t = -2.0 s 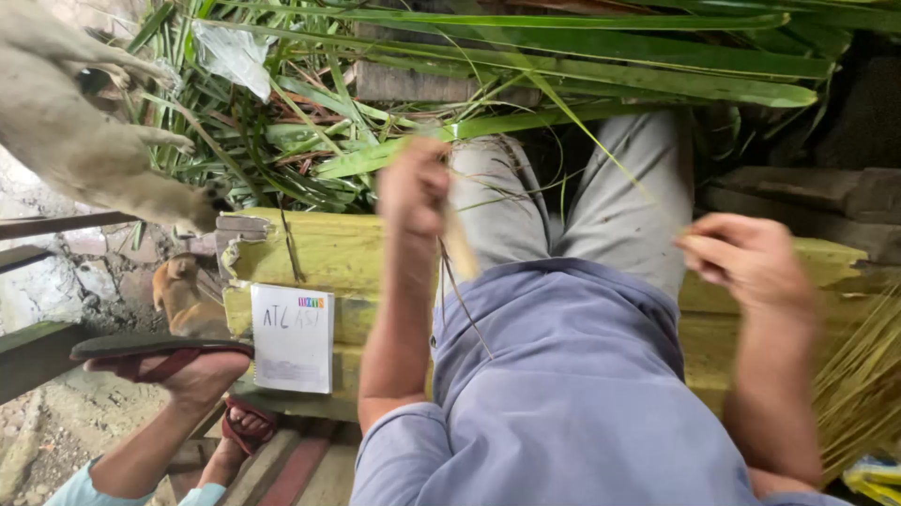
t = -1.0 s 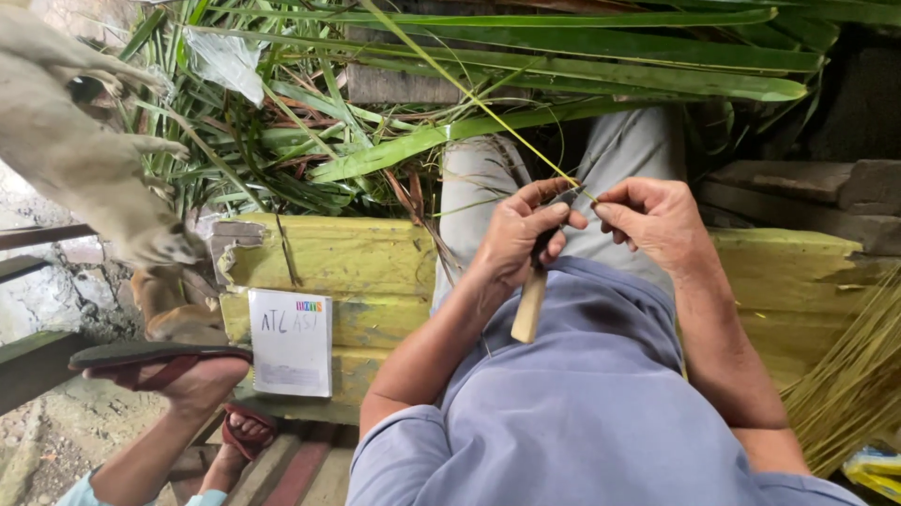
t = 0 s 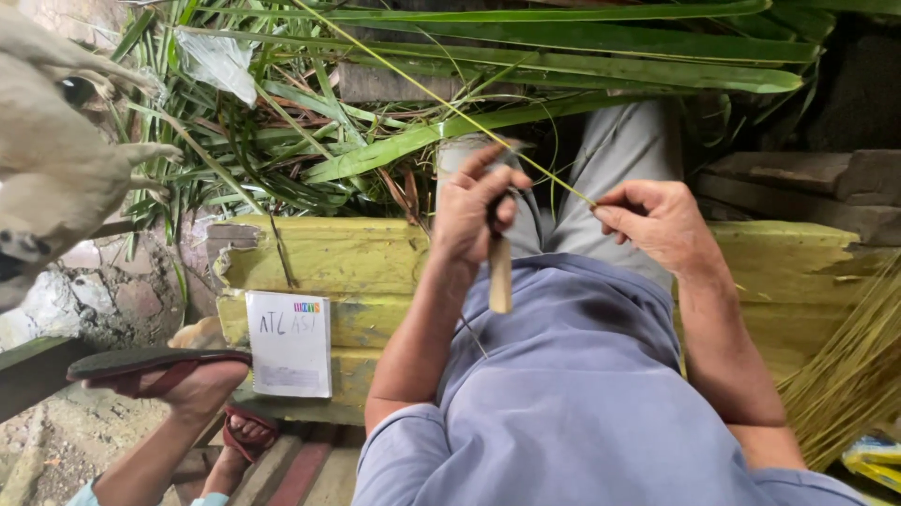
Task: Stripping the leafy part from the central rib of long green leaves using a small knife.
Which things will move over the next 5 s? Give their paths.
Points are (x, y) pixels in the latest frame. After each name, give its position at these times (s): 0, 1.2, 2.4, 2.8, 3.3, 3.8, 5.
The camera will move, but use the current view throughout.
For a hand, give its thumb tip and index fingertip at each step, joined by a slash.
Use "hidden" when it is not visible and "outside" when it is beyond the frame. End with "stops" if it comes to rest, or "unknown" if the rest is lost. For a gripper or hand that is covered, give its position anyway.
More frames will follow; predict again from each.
small knife with wooden handle: (500, 236) (527, 265) (527, 244) (526, 249) (522, 244) (458, 212) (329, 246)
thin yellow-green leaf rib: (472, 122) (468, 111) (511, 141) (508, 137) (508, 142) (557, 173) (578, 109)
left hand: (504, 172)/(497, 145) (547, 200)/(547, 171) (532, 181)/(533, 154) (537, 187)/(542, 160) (519, 177)/(522, 153) (435, 140)/(431, 116) (276, 194)/(243, 145)
right hand: (602, 215)/(599, 206) (596, 213)/(599, 200) (646, 255)/(631, 222) (626, 229)/(619, 219) (654, 241)/(641, 217) (727, 254)/(718, 241) (627, 107)/(614, 100)

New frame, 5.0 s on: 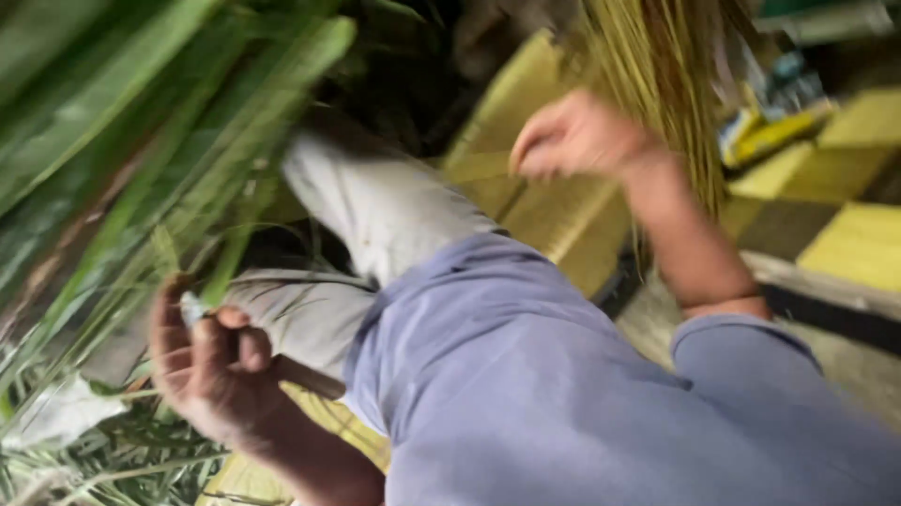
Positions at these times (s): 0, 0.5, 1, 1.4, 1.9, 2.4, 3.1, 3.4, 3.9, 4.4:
small knife with wooden handle: (260, 354) (219, 300) (402, 164) (441, 147) (439, 136) (481, 169) (476, 145) (474, 151) (451, 170) (432, 194)
long green leaf with yellow central rib: hidden hidden hidden hidden outside (565, 20) (456, 71) (460, 72) (407, 94) (401, 112)
left hand: (201, 321)/(167, 283) (132, 265)/(108, 239) (410, 139)/(404, 94) (454, 143)/(440, 99) (456, 125)/(446, 89) (501, 125)/(502, 105) (443, 77)/(467, 99) (444, 83)/(465, 103) (412, 89)/(425, 89) (402, 111)/(422, 146)

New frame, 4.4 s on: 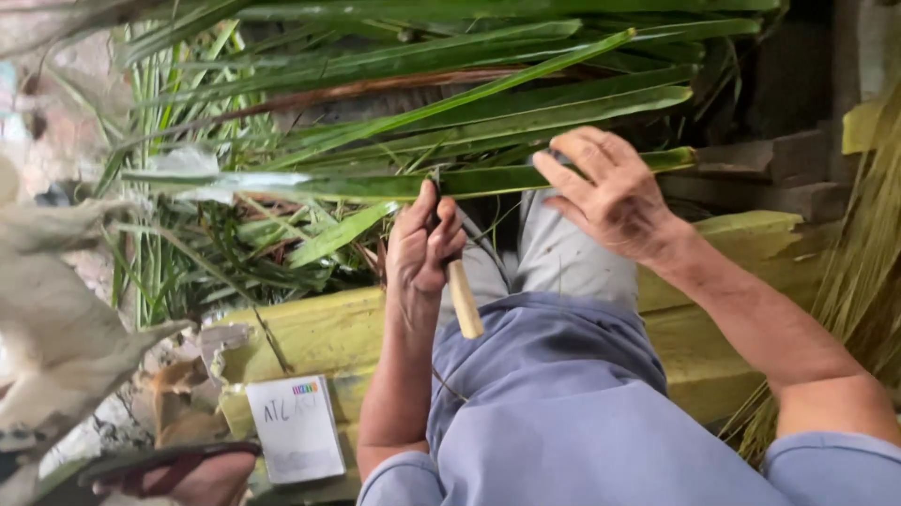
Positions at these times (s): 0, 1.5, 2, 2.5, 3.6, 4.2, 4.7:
small knife with wooden handle: (452, 261) (503, 291) (507, 279) (479, 272) (499, 274) (377, 248) (355, 258)
long green leaf with yellow central rib: (422, 184) (404, 128) (406, 132) (381, 156) (474, 206) (515, 221) (548, 188)
left hand: (422, 180)/(442, 215) (500, 233)/(506, 215) (510, 215)/(511, 204) (479, 207)/(473, 199) (483, 218)/(477, 218) (338, 211)/(329, 211) (306, 223)/(307, 219)
right hand: (544, 196)/(534, 158) (520, 217)/(515, 225) (525, 213)/(520, 229) (540, 236)/(536, 237) (549, 236)/(533, 233) (676, 247)/(660, 238) unknown

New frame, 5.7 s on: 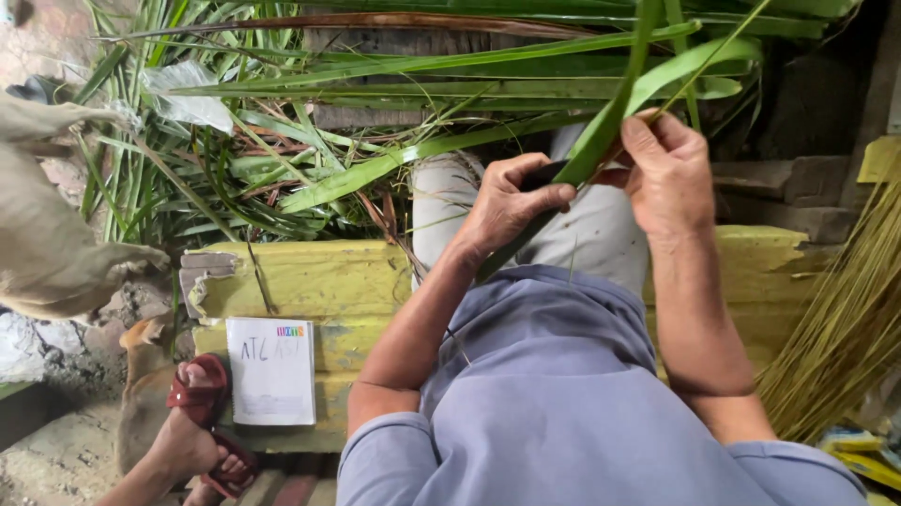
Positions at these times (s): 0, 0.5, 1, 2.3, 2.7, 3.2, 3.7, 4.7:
small knife with wooden handle: (528, 186) (340, 185) (281, 194) (447, 238) (446, 237) (444, 226) (416, 178) (501, 260)
long green leaf with yellow central rib: (704, 67) (729, 138) (675, 142) (607, 224) (604, 222) (620, 197) (624, 176) (486, 89)
ribless green leaf strip: (598, 141) (285, 95) (242, 167) (252, 183) stops
narrow bright green leaf: (472, 59) (472, 59) (472, 59) (494, 81) (467, 61) hidden hidden hidden
left hand: (578, 195)/(562, 192) (280, 152)/(284, 154) (276, 174)/(215, 178) (497, 218)/(489, 221) (498, 218)/(488, 219) (486, 201)/(486, 194) (455, 156)/(440, 121) (525, 202)/(537, 176)
right hand: (633, 113)/(633, 121) (848, 118)/(810, 123) (721, 133)/(705, 130) (614, 108)/(614, 86) (618, 66)/(611, 74) (650, 52)/(648, 53) (578, 177)/(571, 173) (566, 184)/(557, 194)

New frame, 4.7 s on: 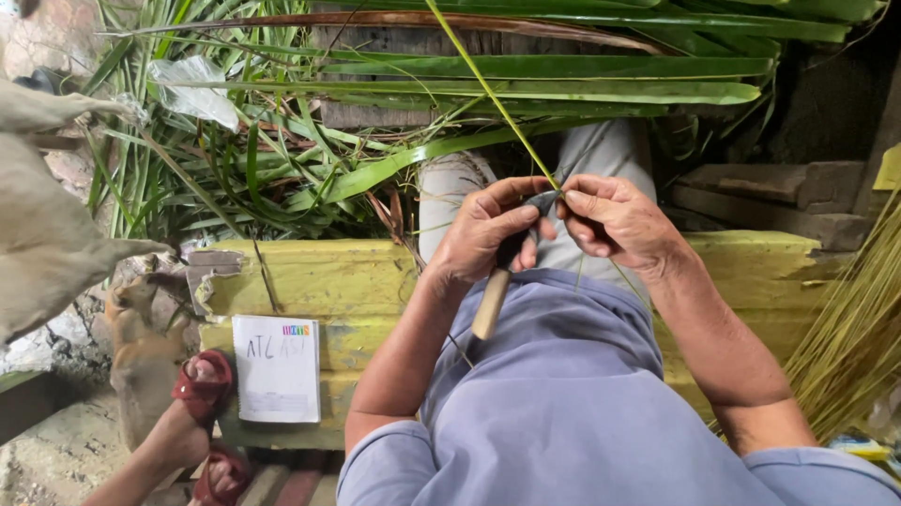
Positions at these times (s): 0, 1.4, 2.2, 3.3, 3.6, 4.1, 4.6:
small knife with wooden handle: (505, 267) (507, 249) (368, 195) (530, 280) (527, 275) (526, 270) (461, 226)
long green leaf with yellow central rib: (493, 96) (486, 111) (527, 228) (563, 196) (567, 199) (565, 207) (581, 239)
left hand: (530, 209)/(542, 183) (522, 191)/(527, 166) (340, 134)/(328, 128) (549, 216)/(558, 191) (547, 211)/(553, 187) (536, 206)/(540, 181) (460, 156)/(461, 132)
right hand: (571, 192)/(563, 201) (569, 215)/(558, 219) (600, 260)/(594, 270) (576, 208)/(572, 198) (577, 213)/(572, 207) (575, 218)/(570, 213) (592, 249)/(585, 243)

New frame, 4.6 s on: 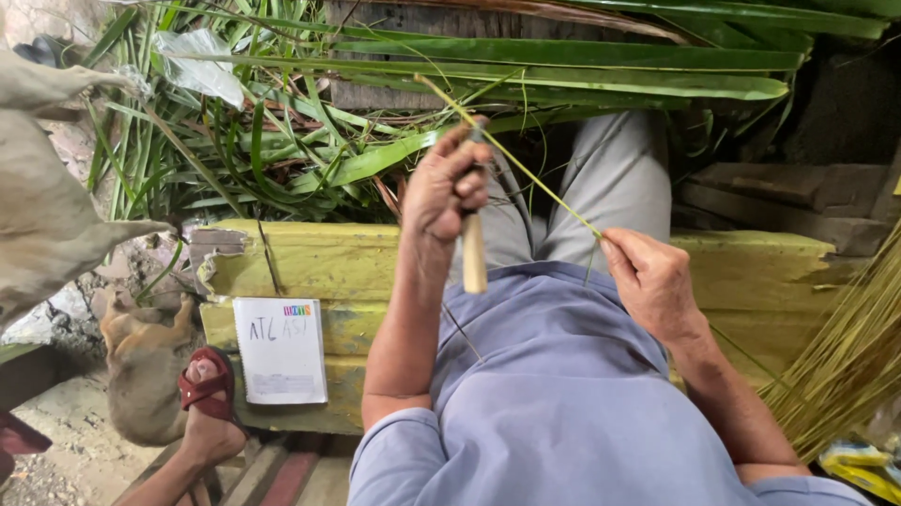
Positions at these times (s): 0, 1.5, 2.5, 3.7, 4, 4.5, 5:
small knife with wooden handle: (470, 214) (534, 274) (539, 276) (419, 183) (534, 275) (502, 220) (464, 246)
long green leaf with yellow central rib: (594, 232) (580, 212) (606, 209) (623, 257) (616, 230) (623, 246) (647, 241)
left hand: (473, 142)/(475, 117) (558, 213)/(564, 192) (569, 211)/(573, 178) (401, 115)/(390, 95) (566, 210)/(566, 180) (507, 153)/(505, 129) (483, 184)/(494, 154)
right hand: (605, 242)/(598, 236) (598, 232)/(587, 228) (614, 223)/(607, 215) (638, 271)/(628, 258) (629, 243)/(616, 238) (636, 261)/(625, 252) (658, 243)/(649, 239)

